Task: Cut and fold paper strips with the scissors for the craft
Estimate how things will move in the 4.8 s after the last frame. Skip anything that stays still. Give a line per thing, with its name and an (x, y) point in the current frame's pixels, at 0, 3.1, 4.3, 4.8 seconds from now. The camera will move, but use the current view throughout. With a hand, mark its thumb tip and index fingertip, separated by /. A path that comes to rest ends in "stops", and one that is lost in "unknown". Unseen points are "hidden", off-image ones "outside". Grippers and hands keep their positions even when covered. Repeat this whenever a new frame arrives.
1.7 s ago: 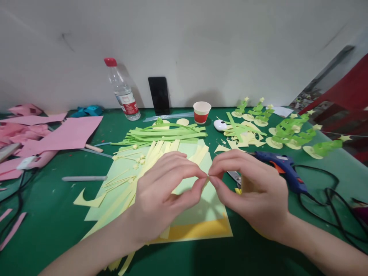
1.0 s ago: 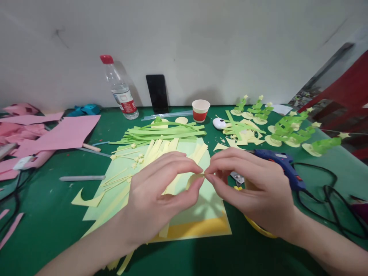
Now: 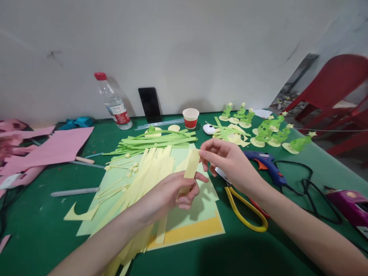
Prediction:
red and yellow handled scissors: (233, 188) hidden (227, 198) (228, 200)
folded pale yellow paper strip: (191, 167) (171, 170) (180, 170) (181, 172)
left hand: (198, 179)/(203, 192) (184, 169)/(178, 181) (189, 171)/(188, 194) (190, 174)/(187, 198)

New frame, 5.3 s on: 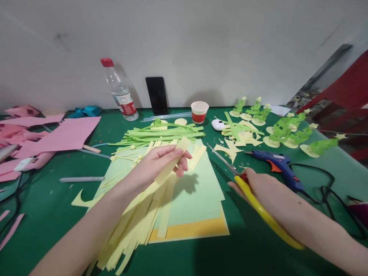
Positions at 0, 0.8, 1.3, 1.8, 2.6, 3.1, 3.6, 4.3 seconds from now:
red and yellow handled scissors: (243, 181) (241, 192) stops
folded pale yellow paper strip: (174, 160) (189, 165) (193, 159) stops
folded pale yellow paper strip: (167, 203) (167, 203) (167, 203) (167, 203) (179, 152) (204, 192) (208, 168) (212, 168)
left hand: (185, 150)/(187, 167) (196, 161)/(197, 176) (186, 170)/(183, 182) (174, 169)/(169, 171) (184, 157)/(185, 158) (204, 194)/(206, 201) (195, 165)/(192, 169) (202, 173)/(200, 168)
right hand: (236, 177)/(242, 191) (198, 146)/(199, 152) (200, 142)/(201, 147) (196, 148)/(197, 143) (190, 140)/(192, 140) (218, 156)/(223, 157) (225, 158)/(230, 164) (221, 166)/(229, 174)

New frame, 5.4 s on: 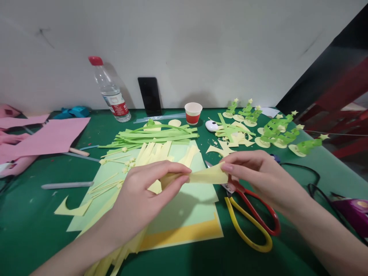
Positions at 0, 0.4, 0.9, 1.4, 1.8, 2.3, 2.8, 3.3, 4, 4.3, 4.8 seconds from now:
folded pale yellow paper strip: (198, 176) (197, 177) (195, 177) (196, 178) (196, 178) (198, 188) (206, 178) (212, 211) (220, 216) (219, 214) (213, 204)
left hand: (186, 179)/(190, 178) (187, 173)/(190, 176) (186, 178)/(187, 175) (186, 178)/(187, 177) (186, 178)/(189, 178) (191, 185)/(192, 188) (180, 171)/(184, 167) (192, 179)/(198, 186) (192, 183)/(180, 204) (192, 183)/(188, 200) (193, 183)/(204, 193)
right hand: (216, 168)/(219, 180) (214, 182)/(214, 180) (217, 173)/(223, 195) (215, 177)/(221, 194) (217, 176)/(227, 195) (212, 186)/(217, 204) (222, 188)/(232, 199) (193, 205)/(197, 233) (197, 206)/(196, 228) (197, 201)/(196, 226) (198, 191)/(197, 218)

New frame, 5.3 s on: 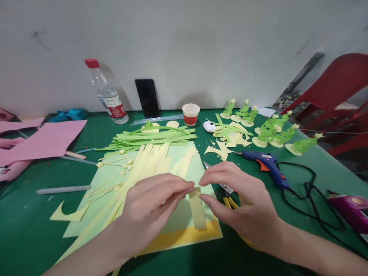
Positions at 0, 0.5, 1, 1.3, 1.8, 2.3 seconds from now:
folded pale yellow paper strip: (197, 209) (201, 196) (202, 193) (205, 191) (189, 205) (191, 196)
left hand: (184, 189)/(198, 192) (192, 198)/(203, 203) (181, 174)/(187, 181) (197, 192)/(206, 199) (188, 195)/(199, 195) (204, 194)/(213, 202)
right hand: (200, 190)/(199, 190) (207, 191)/(204, 200) (212, 188)/(207, 201) (209, 187)/(203, 193) (216, 185)/(213, 196) (208, 187)/(210, 201)

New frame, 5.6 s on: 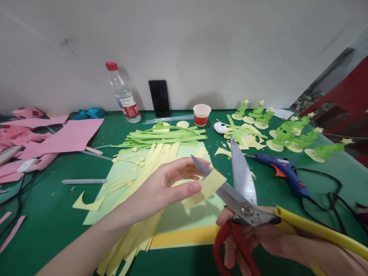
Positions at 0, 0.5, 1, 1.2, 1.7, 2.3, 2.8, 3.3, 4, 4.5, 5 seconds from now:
red and yellow handled scissors: hidden hidden hidden (252, 216) (250, 217) (253, 199) (254, 207) stops
folded pale yellow paper strip: (204, 189) (200, 191) (198, 197) (199, 191) (202, 185) (215, 198) (221, 205) (197, 170) stops
long pale yellow paper strip: hidden hidden hidden hidden hidden hidden hidden hidden (163, 205) (184, 222) (185, 234)
left hand: (205, 184)/(212, 171) (215, 193)/(210, 193) (211, 191)/(207, 192) (210, 195)/(206, 193) (209, 185)/(204, 213) (220, 200)/(224, 225) (225, 207)/(230, 231) (177, 184)/(169, 197) (169, 182)/(152, 180) (165, 184)/(153, 183) (163, 184)/(152, 182)

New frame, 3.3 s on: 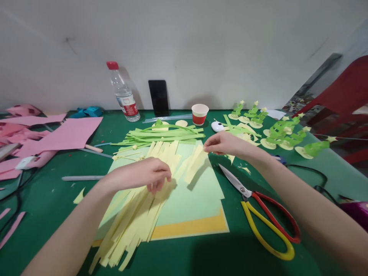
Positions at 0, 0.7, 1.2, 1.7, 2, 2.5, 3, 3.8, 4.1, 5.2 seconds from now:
long pale yellow paper strip: hidden (164, 198) (184, 214) (184, 225) (184, 225) (194, 227) (205, 227) stops
small bunch of pale yellow paper strips: hidden hidden (158, 202) (157, 207) (164, 212) (172, 218) (179, 221) (179, 221) (179, 221) (186, 230)
long pale yellow paper strip: hidden hidden hidden hidden hidden hidden (165, 165) (163, 186) (168, 190) (161, 208)
left hand: (177, 178)/(169, 190) (169, 177)/(152, 175) (165, 179)/(154, 178) (163, 179)/(152, 177) (162, 179)/(152, 177) (162, 179)/(152, 177) (162, 177)/(152, 178) (162, 175)/(153, 178) (158, 199)/(149, 193) (148, 167)/(140, 173)
right hand: (203, 149)/(206, 154) (183, 177)/(180, 180) (190, 198)/(183, 201) (170, 207)/(158, 201) (176, 211)/(165, 204) (170, 209)/(168, 204) (167, 194)/(160, 180) (171, 202)/(169, 199) (174, 202)/(174, 200) (171, 216)/(169, 207)

